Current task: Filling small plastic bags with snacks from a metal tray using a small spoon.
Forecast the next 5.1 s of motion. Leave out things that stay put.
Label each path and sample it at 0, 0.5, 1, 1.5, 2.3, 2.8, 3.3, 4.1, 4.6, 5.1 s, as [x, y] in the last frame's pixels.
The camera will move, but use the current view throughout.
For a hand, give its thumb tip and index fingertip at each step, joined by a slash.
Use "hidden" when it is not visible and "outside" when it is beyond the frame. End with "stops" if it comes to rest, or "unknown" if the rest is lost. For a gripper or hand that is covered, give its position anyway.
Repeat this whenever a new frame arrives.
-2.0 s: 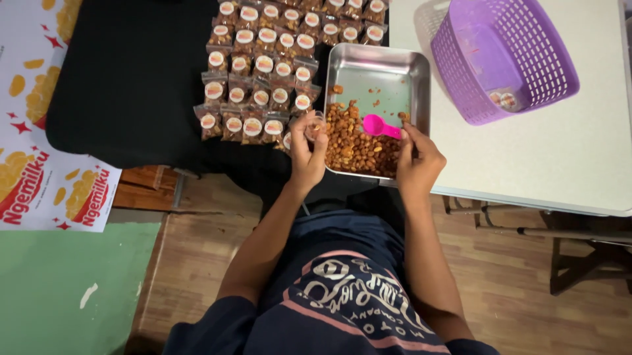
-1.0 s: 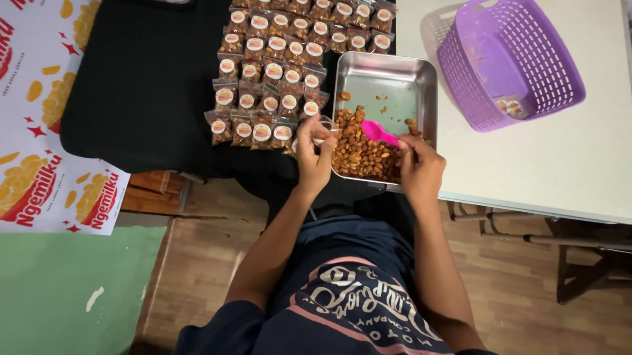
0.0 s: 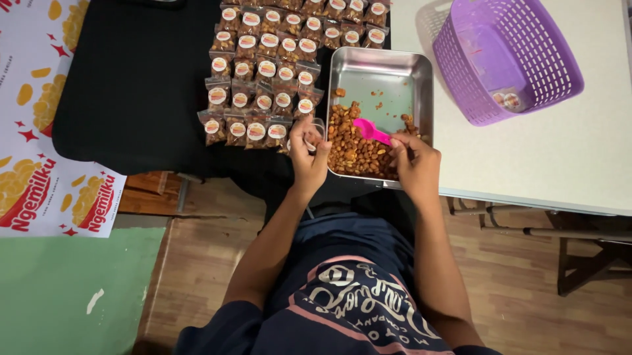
pink plastic measuring spoon: [373, 132] [372, 133] [373, 135] [375, 123] [343, 128] [380, 122] [382, 135] [378, 133] [383, 129] [381, 123]
left hand: [329, 141]/[308, 118] [330, 141]/[320, 120] [332, 142]/[316, 119] [336, 143]/[320, 120] [340, 144]/[323, 123] [343, 143]/[322, 121] [334, 142]/[318, 120] [334, 149]/[316, 120] [326, 146]/[315, 124] [336, 143]/[322, 122]
right hand: [395, 140]/[390, 137] [399, 138]/[394, 137] [402, 137]/[397, 136] [415, 124]/[408, 123] [367, 145]/[357, 140] [415, 134]/[408, 127] [403, 135]/[401, 135] [407, 133]/[403, 135] [415, 132]/[409, 132] [416, 130]/[412, 125]

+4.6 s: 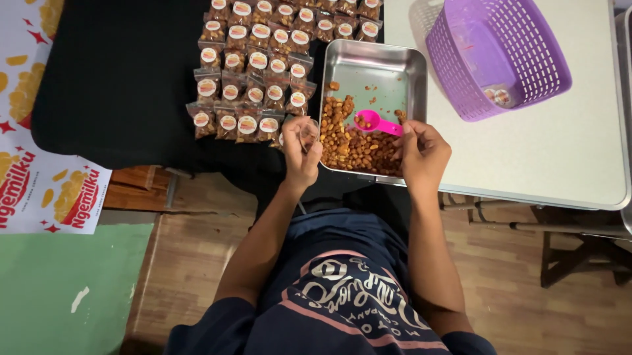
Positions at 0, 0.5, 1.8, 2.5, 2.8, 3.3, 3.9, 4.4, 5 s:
pink plastic measuring spoon: [377, 123] [376, 117] [342, 124] [372, 113] [384, 123] [378, 126] stops
left hand: [319, 140]/[308, 118] [330, 137]/[316, 115] [336, 140]/[318, 118] [308, 137]/[308, 111] [319, 132]/[308, 118] [328, 134]/[312, 116] [322, 130]/[316, 121] [311, 135]/[300, 103] [329, 131]/[307, 107]
right hand: [409, 127]/[403, 127] [411, 124]/[407, 120] [373, 137]/[362, 133] [406, 121]/[398, 119] [408, 125]/[406, 123] [403, 130]/[402, 127] stops

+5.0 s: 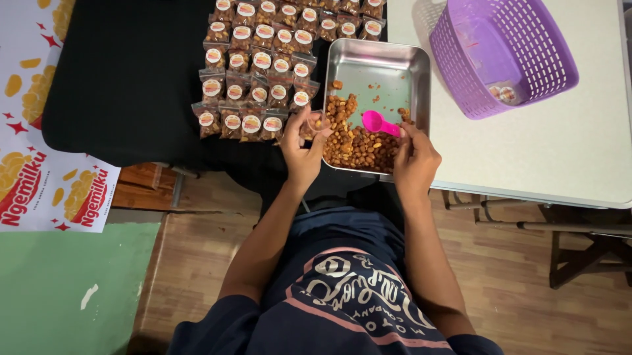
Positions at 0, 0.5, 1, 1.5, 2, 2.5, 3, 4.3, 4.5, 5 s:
pink plastic measuring spoon: [379, 124] [372, 126] [363, 128] [376, 126] [376, 126] [357, 105] [330, 113] [402, 130] [401, 127] [394, 134]
small clear zip bag: [315, 125] [313, 129] [313, 130] [313, 128] [314, 127] [316, 128] [318, 127] [332, 125] [344, 131] [360, 138]
left hand: [332, 129]/[309, 106] [331, 131]/[309, 106] [330, 130]/[315, 109] [329, 134]/[313, 110] [330, 132]/[313, 108] [331, 132]/[316, 109] [330, 130]/[313, 108] [344, 131]/[330, 109] [363, 136]/[352, 121] [378, 148]/[370, 133]
right hand: [405, 130]/[401, 127] [400, 127]/[395, 130] [388, 125]/[383, 128] [401, 122]/[397, 122] [407, 122]/[402, 122] [397, 105]/[392, 98] [352, 134]/[341, 129] [431, 131]/[431, 141] [426, 132]/[429, 140] [422, 142]/[428, 145]

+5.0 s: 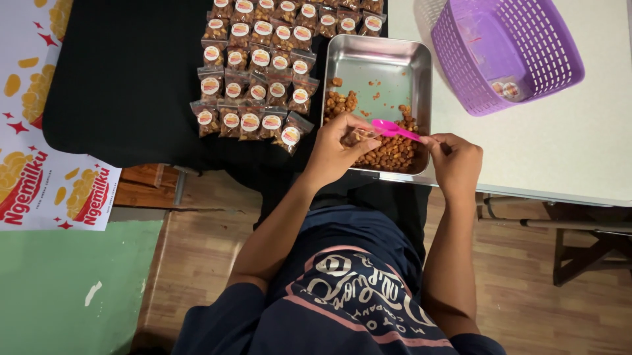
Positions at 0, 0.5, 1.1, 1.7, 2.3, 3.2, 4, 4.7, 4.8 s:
small clear zip bag: [359, 135] [361, 136] [363, 140] [365, 140] [364, 143] stops
right hand: [423, 138]/[429, 142] [394, 132]/[402, 125] [371, 144]/[372, 139] [376, 142]/[379, 136] [374, 145]/[378, 140] stops

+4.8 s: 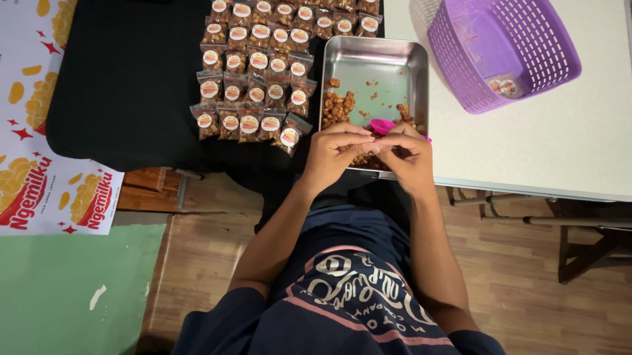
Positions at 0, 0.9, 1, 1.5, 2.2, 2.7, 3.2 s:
left hand: [372, 143]/[373, 138] [379, 156]/[377, 121] [379, 156]/[378, 119] [378, 156]/[378, 121] [378, 148]/[373, 120] [379, 152]/[371, 119] [375, 150]/[374, 128]
right hand: [371, 147]/[373, 143] [374, 147]/[377, 140] [375, 146]/[379, 141] [374, 146]/[377, 140] [377, 140]/[380, 132] [380, 138]/[382, 134] [380, 139]/[382, 138]

